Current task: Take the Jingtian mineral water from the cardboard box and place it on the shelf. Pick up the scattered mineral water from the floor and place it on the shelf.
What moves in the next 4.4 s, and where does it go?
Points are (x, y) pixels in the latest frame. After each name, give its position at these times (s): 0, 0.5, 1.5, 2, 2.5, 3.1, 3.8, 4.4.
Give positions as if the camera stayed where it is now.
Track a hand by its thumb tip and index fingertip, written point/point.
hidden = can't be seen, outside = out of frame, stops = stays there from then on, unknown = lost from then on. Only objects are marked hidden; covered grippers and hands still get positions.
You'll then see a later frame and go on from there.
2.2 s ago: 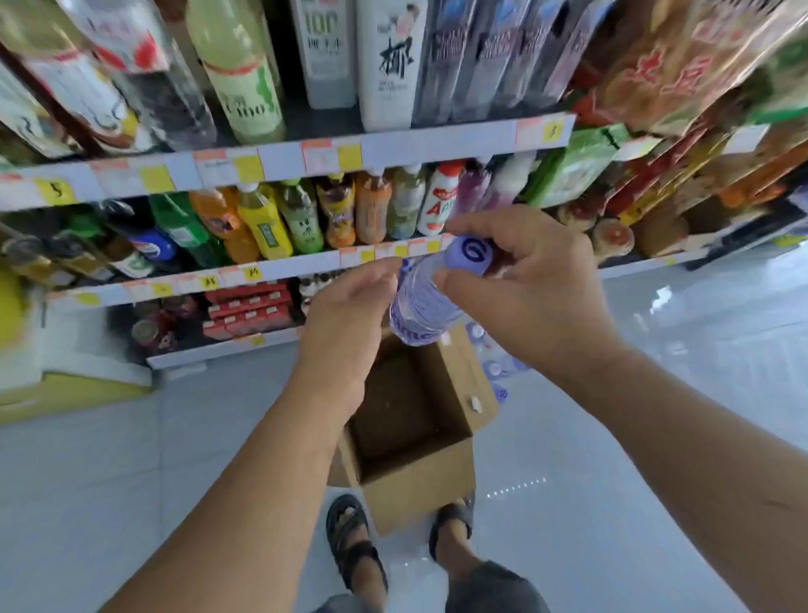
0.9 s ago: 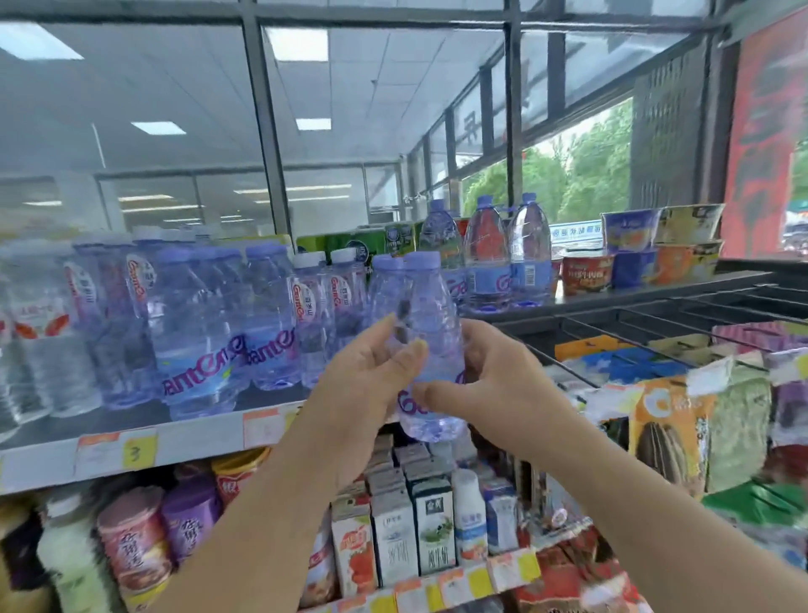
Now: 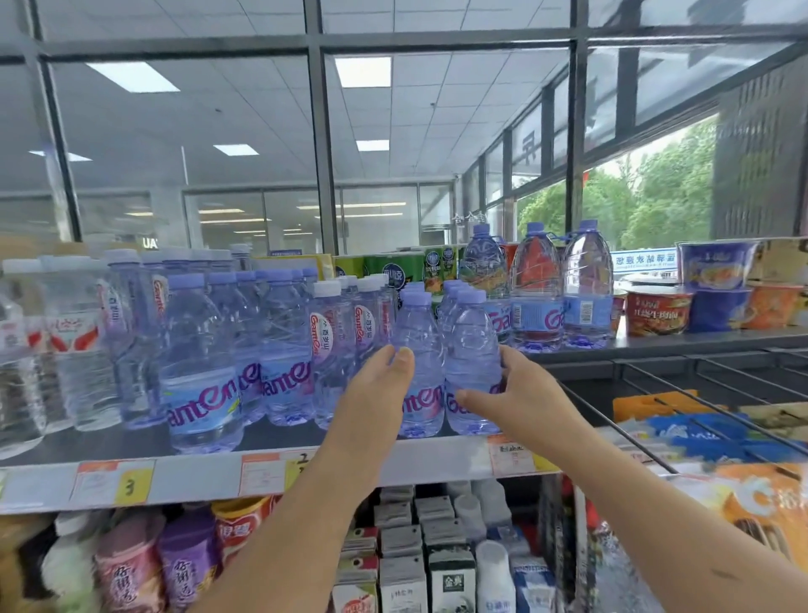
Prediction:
left hand: (412, 340)/(402, 336) (393, 401)/(407, 402) outside outside outside outside outside outside
right hand: (456, 394)/(468, 361) (457, 432)/(463, 403) outside outside outside outside outside outside

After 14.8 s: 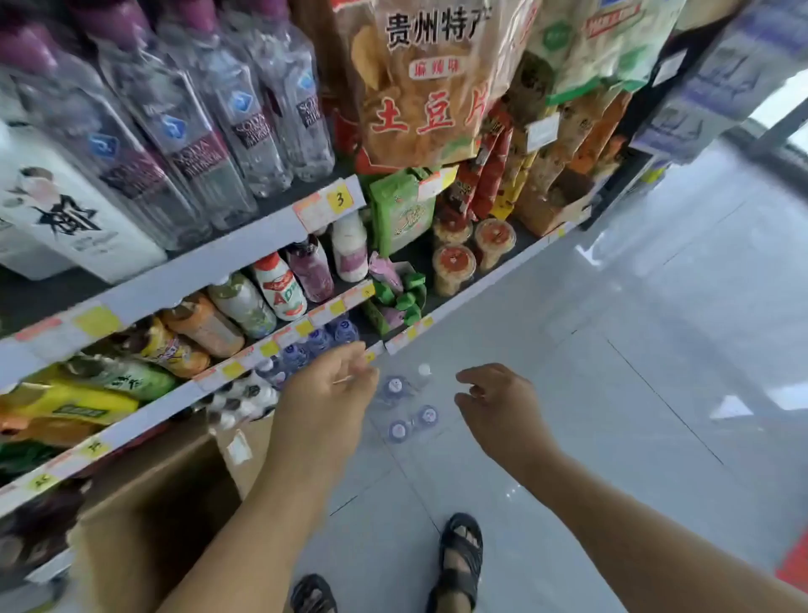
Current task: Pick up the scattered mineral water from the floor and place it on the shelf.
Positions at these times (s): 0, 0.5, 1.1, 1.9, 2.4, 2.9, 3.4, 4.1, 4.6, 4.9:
left hand: (377, 361)/(378, 338) (368, 400)/(369, 390) (357, 387)/(359, 366) unknown
right hand: (466, 399)/(455, 380) (394, 393)/(391, 379) (394, 381)/(384, 365) unknown

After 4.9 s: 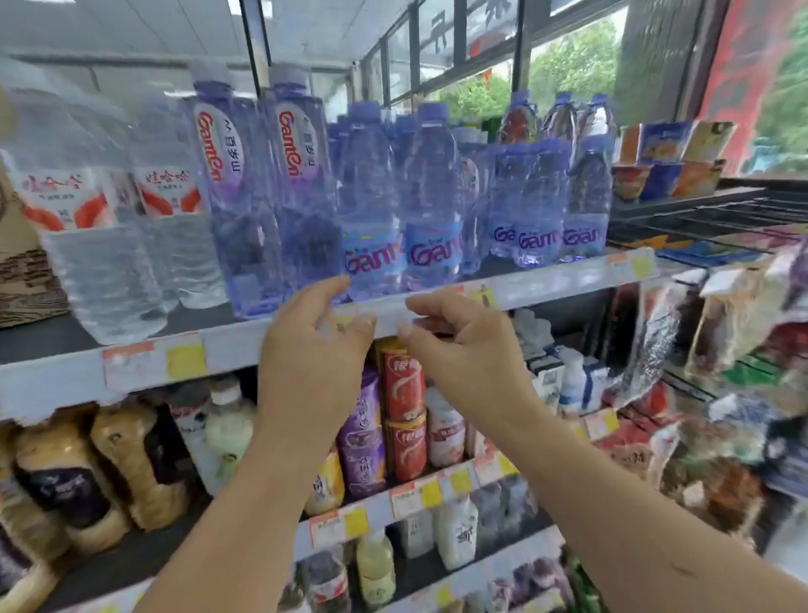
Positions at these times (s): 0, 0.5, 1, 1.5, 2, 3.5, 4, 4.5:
red-labelled Wahaha water bottle: hidden outside outside outside outside (394, 324) (99, 217) (108, 168)
left hand: (371, 314)/(353, 274) (619, 546)/(599, 515) outside outside outside (459, 364)/(355, 231) (188, 264)/(91, 152) (162, 218)/(115, 146)
right hand: (403, 326)/(403, 300) (655, 585)/(640, 559) outside outside outside (434, 458)/(388, 343) (150, 345)/(129, 237) (73, 257)/(115, 172)

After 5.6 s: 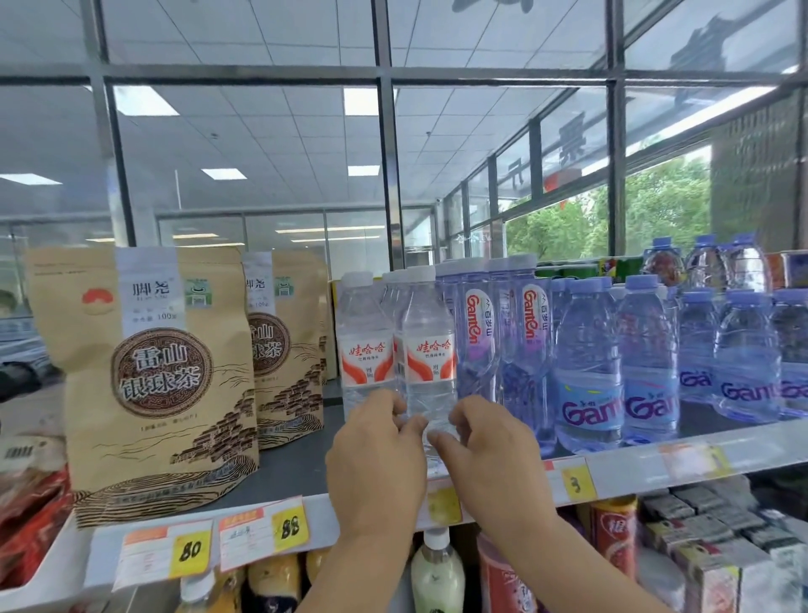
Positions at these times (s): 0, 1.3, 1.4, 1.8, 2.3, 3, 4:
left hand: (418, 410)/(405, 408) (639, 463)/(571, 395) (735, 519)/(655, 443) outside outside outside outside
right hand: (432, 431)/(453, 424) (655, 509)/(660, 506) (765, 570)/(765, 567) outside outside outside outside

